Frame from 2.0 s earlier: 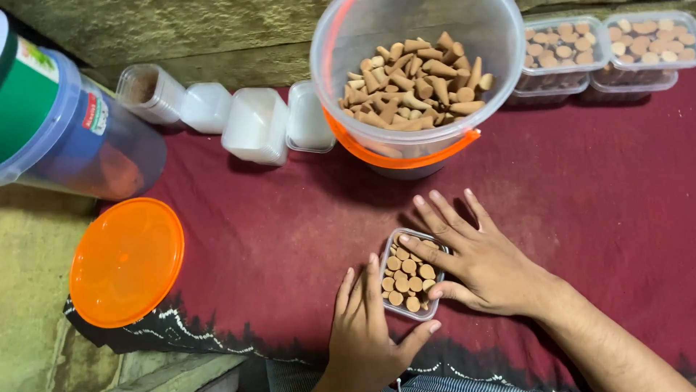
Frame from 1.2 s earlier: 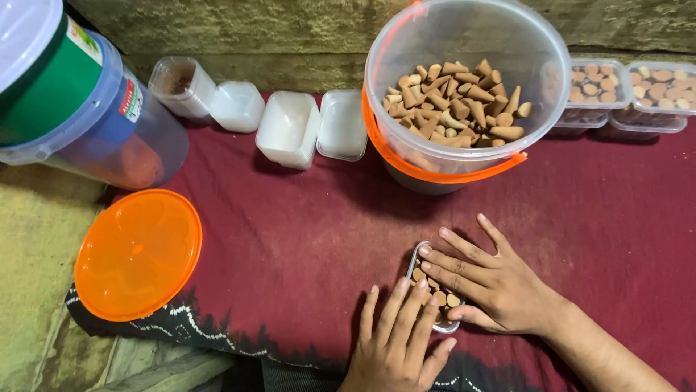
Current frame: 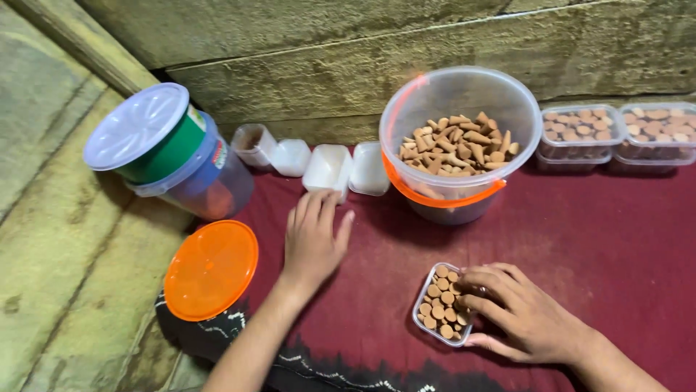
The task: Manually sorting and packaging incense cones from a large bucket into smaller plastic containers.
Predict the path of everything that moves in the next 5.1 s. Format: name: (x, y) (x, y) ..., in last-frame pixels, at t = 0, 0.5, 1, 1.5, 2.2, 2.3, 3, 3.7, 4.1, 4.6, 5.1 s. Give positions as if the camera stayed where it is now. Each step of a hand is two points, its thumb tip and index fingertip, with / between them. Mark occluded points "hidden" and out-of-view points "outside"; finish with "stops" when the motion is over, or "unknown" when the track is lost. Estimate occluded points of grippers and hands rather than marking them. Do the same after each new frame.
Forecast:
small clear plastic container filled with incense cones: (445, 304) (445, 304) (448, 305) (446, 311) (455, 308) (451, 309) (446, 307) (446, 308) (453, 314) (476, 291) (545, 267)
clear rectangular plastic lid: (369, 168) (369, 168) (365, 161) (417, 280) (455, 305) (451, 305) (444, 303) (444, 303) (453, 312) (475, 288) (548, 251)
left hand: (349, 215)/(339, 197) (361, 192)/(360, 195) (369, 205)/(381, 187) (410, 300)/(395, 275) (470, 342)/(437, 284) (468, 342)/(436, 285) (468, 344)/(424, 288) (476, 338)/(426, 287) (477, 349)/(430, 288) (483, 319)/(454, 258) (511, 250)/(506, 232)
right hand: (464, 342)/(458, 301) (469, 332)/(473, 288) (472, 319)/(474, 289) (446, 332)/(445, 291) (466, 310)/(450, 278) (463, 311)/(444, 276) (449, 285)/(431, 260) (443, 301)/(430, 260) (449, 305)/(430, 261) (485, 285)/(465, 251) (592, 260)/(549, 246)

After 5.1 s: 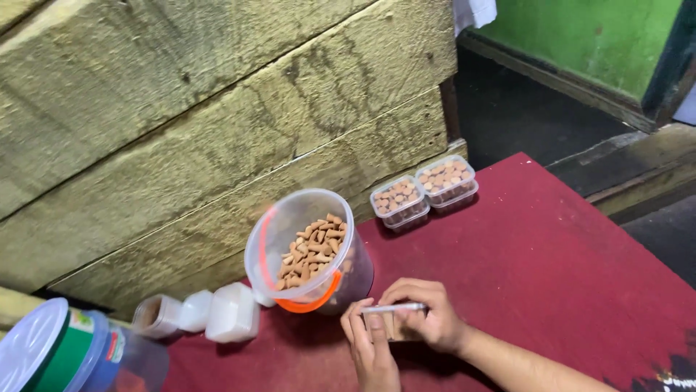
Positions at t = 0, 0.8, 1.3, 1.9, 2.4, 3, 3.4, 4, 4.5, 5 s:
small clear plastic container filled with incense cones: (395, 323) (374, 324) (376, 333) (364, 335) (368, 320) (388, 305) (389, 308) (387, 314) (391, 315) (377, 302)
clear rectangular plastic lid: (394, 308) (370, 307) (371, 318) (362, 319) (365, 303) (390, 306) (391, 313) (387, 321) (398, 328) (382, 305)
left hand: (372, 320)/(373, 302) (372, 334)/(357, 314) (364, 328)/(359, 322) (343, 331)/(339, 321) (367, 339)/(336, 303) (371, 315)/(370, 292) (403, 327)/(377, 292) (404, 332)/(378, 292) (390, 319)/(375, 294) (386, 317)/(370, 290)
right hand: (397, 311)/(383, 307) (373, 329)/(370, 299) (380, 332)/(377, 303) (380, 345)/(377, 303) (390, 338)/(389, 289) (413, 284)/(402, 258) (403, 268)/(392, 264) (378, 294)/(380, 290) (397, 273)/(388, 266) (389, 276)/(384, 270)

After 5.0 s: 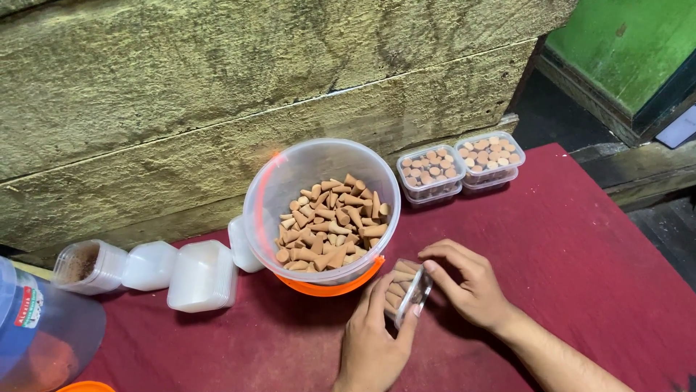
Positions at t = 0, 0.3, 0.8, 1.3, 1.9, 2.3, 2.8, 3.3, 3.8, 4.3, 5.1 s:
small clear plastic container filled with incense cones: (406, 292) (413, 305) (411, 308) (422, 325) (411, 289) (417, 295) (417, 304) (416, 301) (412, 291) (427, 310) (411, 302)
clear rectangular plastic lid: (412, 296) (414, 304) (411, 306) (424, 308) (413, 294) (425, 304) (419, 304) (416, 300) (407, 276) (428, 316) (408, 300)
left hand: (415, 311)/(395, 275) (401, 298)/(396, 280) (428, 336)/(407, 276) (447, 339)/(410, 277) (432, 341)/(404, 273) (403, 300)/(396, 278) (404, 300)/(397, 281) (426, 330)/(398, 277) (415, 314)/(383, 263) (430, 342)/(415, 284) (389, 293)/(381, 274)
right hand: (426, 265)/(418, 256) (417, 274)/(410, 261) (419, 275)/(412, 255) (458, 267)/(435, 249) (452, 266)/(435, 250) (438, 265)/(425, 251) (433, 267)/(421, 254) (433, 269)/(419, 255) (434, 275)/(420, 258) (435, 272)/(419, 253) (403, 333)/(394, 271)

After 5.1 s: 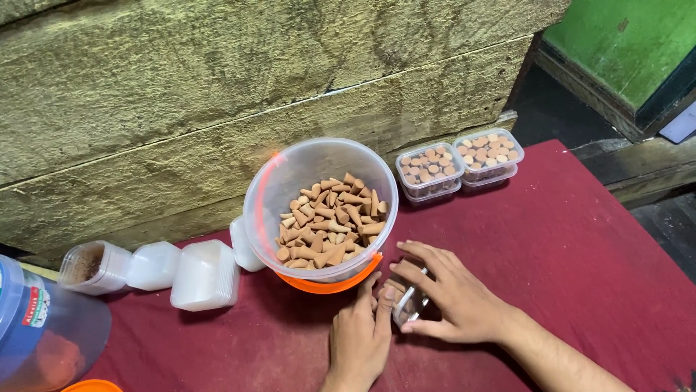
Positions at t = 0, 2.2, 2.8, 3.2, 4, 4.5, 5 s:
small clear plastic container filled with incense cones: (410, 299) (384, 382) (420, 330) (423, 289) (466, 241) stops
clear rectangular plastic lid: (407, 297) (383, 377) (420, 327) (423, 286) (466, 239) stops
left hand: (388, 290)/(380, 272) (387, 291)/(391, 278) (356, 279)/(384, 278) (359, 280)/(383, 276) (378, 285)/(388, 274) (389, 288)/(392, 274) (393, 291)/(392, 274)
right hand: (402, 330)/(392, 268) outside (417, 375)/(390, 343) (411, 320)/(397, 284) (423, 275)/(439, 233) (488, 264)/(470, 262) (465, 287)/(449, 250)

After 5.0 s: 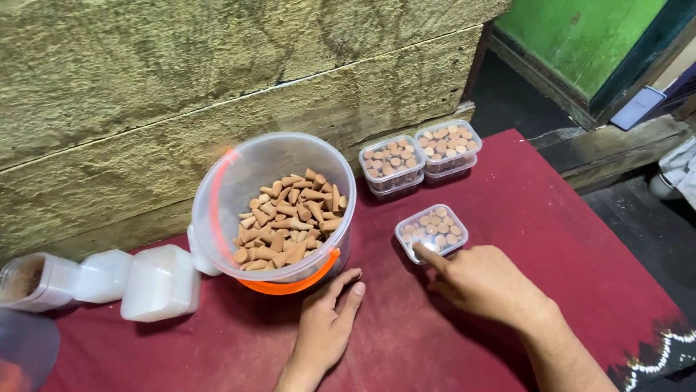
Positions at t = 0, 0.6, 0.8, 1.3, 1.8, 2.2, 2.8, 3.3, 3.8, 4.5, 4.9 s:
small clear plastic container filled with incense cones: (432, 234) (423, 214) (423, 209) (424, 204) (424, 204) (422, 205) (424, 206) (434, 217) (450, 188) (443, 129) (449, 127)
clear rectangular plastic lid: (432, 232) (423, 213) (423, 207) (424, 201) (424, 202) (422, 202) (424, 203) (433, 211) (451, 184) (443, 125) (449, 123)
left hand: (359, 289)/(360, 271) (365, 293)/(362, 273) (366, 294)/(363, 273) (367, 297)/(363, 274) (368, 298)/(364, 274) (372, 301)/(366, 277) (378, 310)/(371, 282) stops
right hand: (430, 280)/(414, 244) (400, 314)/(385, 248) (396, 314)/(384, 244) (405, 270)/(413, 211) (403, 242)/(419, 191) (413, 230)/(424, 195) (410, 233)/(433, 203) (424, 238)/(449, 211) (427, 218)/(468, 187) (424, 150)/(455, 129) (429, 150)/(460, 127)

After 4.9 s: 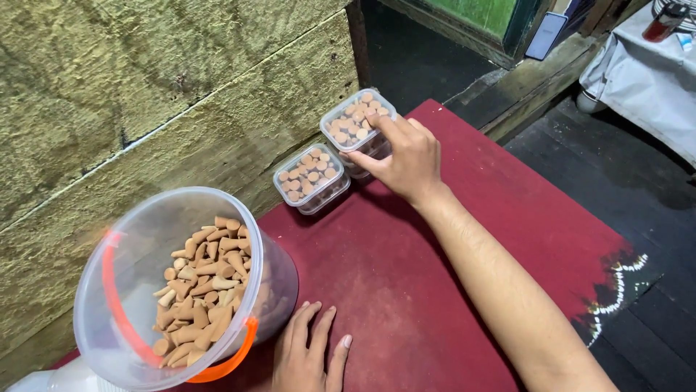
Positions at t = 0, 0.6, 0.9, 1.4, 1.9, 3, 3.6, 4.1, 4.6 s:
empty clear rectangular plastic container: outside outside outside outside outside outside outside outside (261, 381)
left hand: (346, 339)/(332, 311) (322, 354)/(318, 341) outside/(282, 381) outside (108, 386)/outside outside outside outside outside
right hand: (346, 154)/(370, 120) (370, 126)/(413, 43) (323, 218)/(333, 98) outside/(196, 349) outside/(212, 338) (262, 389)/(210, 343) outside outside/(230, 376) outside/(266, 384)

